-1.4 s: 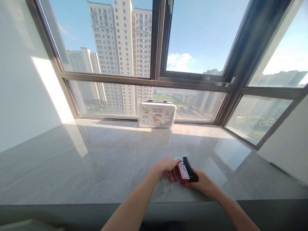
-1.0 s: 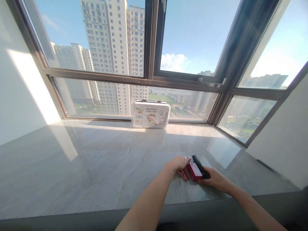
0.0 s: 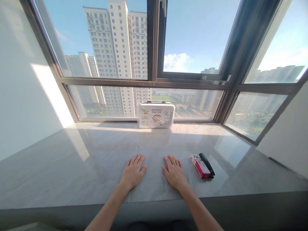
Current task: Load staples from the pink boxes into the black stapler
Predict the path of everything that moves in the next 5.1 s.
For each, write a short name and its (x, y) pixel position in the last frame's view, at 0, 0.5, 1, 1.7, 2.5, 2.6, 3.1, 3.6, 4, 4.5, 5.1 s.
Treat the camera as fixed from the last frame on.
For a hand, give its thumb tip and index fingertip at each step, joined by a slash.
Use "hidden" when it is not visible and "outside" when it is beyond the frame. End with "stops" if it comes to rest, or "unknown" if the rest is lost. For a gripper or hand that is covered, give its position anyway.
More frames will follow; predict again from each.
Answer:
left hand: (146, 166)/(146, 157) (145, 164)/(141, 155) (144, 164)/(141, 155) (147, 168)/(144, 158) (148, 168)/(144, 157) (148, 169)/(144, 158) (147, 174)/(144, 161) (149, 179)/(145, 165) (152, 177)/(148, 163) (153, 163)/(146, 155) (153, 171)/(145, 160)

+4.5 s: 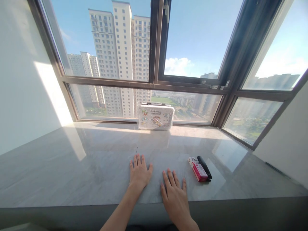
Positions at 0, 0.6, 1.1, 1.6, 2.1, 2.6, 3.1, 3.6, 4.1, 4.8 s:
black stapler: (205, 168) (205, 168) (205, 168) (205, 168) (205, 168) (205, 168) (203, 168) (158, 165) (166, 169) (165, 169)
small white printed box: (193, 160) (193, 160) (193, 160) (193, 160) (193, 160) (193, 160) (192, 161) (152, 157) (144, 156) (146, 156)
pink staple box: (201, 170) (201, 170) (201, 170) (201, 170) (201, 170) (201, 170) (200, 170) (152, 166) (141, 166) (121, 174)
left hand: (151, 165)/(144, 156) (151, 173)/(144, 161) (151, 177)/(145, 163) (149, 165)/(146, 155) (149, 168)/(146, 157) (153, 177)/(148, 164) (153, 177)/(148, 165) (153, 173)/(146, 163) (142, 170)/(139, 164) (123, 175)/(120, 173)
right hand: (163, 184)/(163, 171) (164, 189)/(164, 175) (161, 179)/(162, 167) (159, 172)/(161, 161) unknown

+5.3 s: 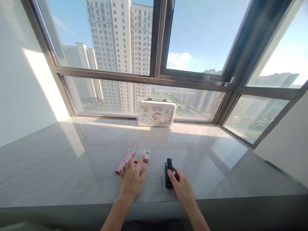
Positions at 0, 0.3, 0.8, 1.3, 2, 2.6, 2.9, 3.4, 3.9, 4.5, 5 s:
black stapler: (169, 173) (174, 172) (157, 170) (167, 169) (168, 168) (168, 168) (168, 168) (168, 168) (168, 169) (158, 167) (162, 168)
pink staple box: (141, 167) (144, 171) (155, 185) (156, 181) (164, 180) (153, 180) (151, 180) (163, 180) (160, 181) (162, 182) (126, 167)
left hand: (143, 166)/(143, 160) (148, 171)/(145, 166) (158, 193)/(161, 174) (155, 190)/(154, 179) (150, 190)/(150, 178) (150, 188)/(153, 174) (150, 188)/(152, 177) (150, 179)/(146, 187) (154, 177)/(155, 176) (161, 186)/(161, 182) (132, 168)/(128, 168)
right hand: (170, 171)/(170, 169) (175, 170)/(173, 163) (151, 172)/(152, 166) (191, 161)/(187, 162) (172, 174)/(173, 179) (151, 167)/(152, 169) (150, 177)/(150, 179) (169, 175)/(173, 188) (180, 163)/(177, 161) (156, 170)/(159, 167) (159, 167)/(163, 165)

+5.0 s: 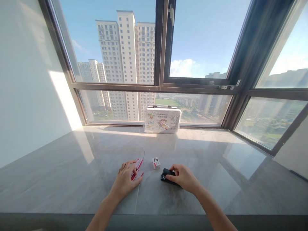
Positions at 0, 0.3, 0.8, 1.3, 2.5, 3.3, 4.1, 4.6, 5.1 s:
black stapler: (170, 177) (175, 181) (183, 184) (154, 179) (132, 174) stops
small white printed box: (156, 163) (156, 163) (157, 161) (148, 168) (128, 165) stops
pink staple box: (138, 163) (139, 164) (150, 164) (141, 170) (123, 164) stops
pink staple box: (134, 175) (137, 177) hidden hidden (125, 181) stops
left hand: (140, 177)/(136, 177) (143, 174)/(143, 163) (162, 173)/(159, 162) (147, 181)/(150, 171) (123, 174)/(128, 166) (167, 178)/(163, 165) stops
right hand: (167, 176)/(171, 174) (169, 177)/(173, 177) (180, 175)/(181, 183) (153, 173)/(151, 176) (132, 169)/(131, 170) (174, 179)/(175, 168) unknown

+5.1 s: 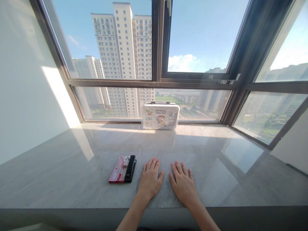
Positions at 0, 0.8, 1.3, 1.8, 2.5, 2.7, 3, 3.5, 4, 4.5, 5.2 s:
black stapler: (130, 169) (130, 169) (130, 169) (130, 169) (130, 169) (130, 169) (130, 169) (130, 169) (151, 168) (166, 166) (169, 166)
pink staple box: (121, 175) (121, 175) (121, 175) (121, 175) (121, 175) (121, 175) (121, 175) (121, 175) (121, 175) (121, 175) (129, 176)

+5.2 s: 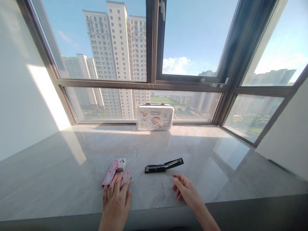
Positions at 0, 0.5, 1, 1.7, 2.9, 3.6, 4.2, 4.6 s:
black stapler: (164, 167) (164, 167) (164, 167) (164, 167) (159, 170) (158, 171) (170, 172) (166, 179)
pink staple box: (124, 179) (161, 182) (154, 182) (163, 183) (159, 183) (159, 183) (161, 182) (155, 187)
left hand: (129, 189)/(131, 181) (152, 187)/(154, 176) (152, 188)/(152, 172) (150, 181)/(149, 181) (152, 177)/(150, 173) (151, 177)/(151, 174) (153, 192)/(169, 182) (153, 199)/(156, 177)
right hand: (175, 178)/(173, 176) (165, 176)/(167, 183) (158, 182)/(156, 182) (171, 188)/(170, 178) (157, 170)/(158, 170) (158, 167)/(160, 166) (166, 171)/(169, 174) (165, 177)/(162, 179)

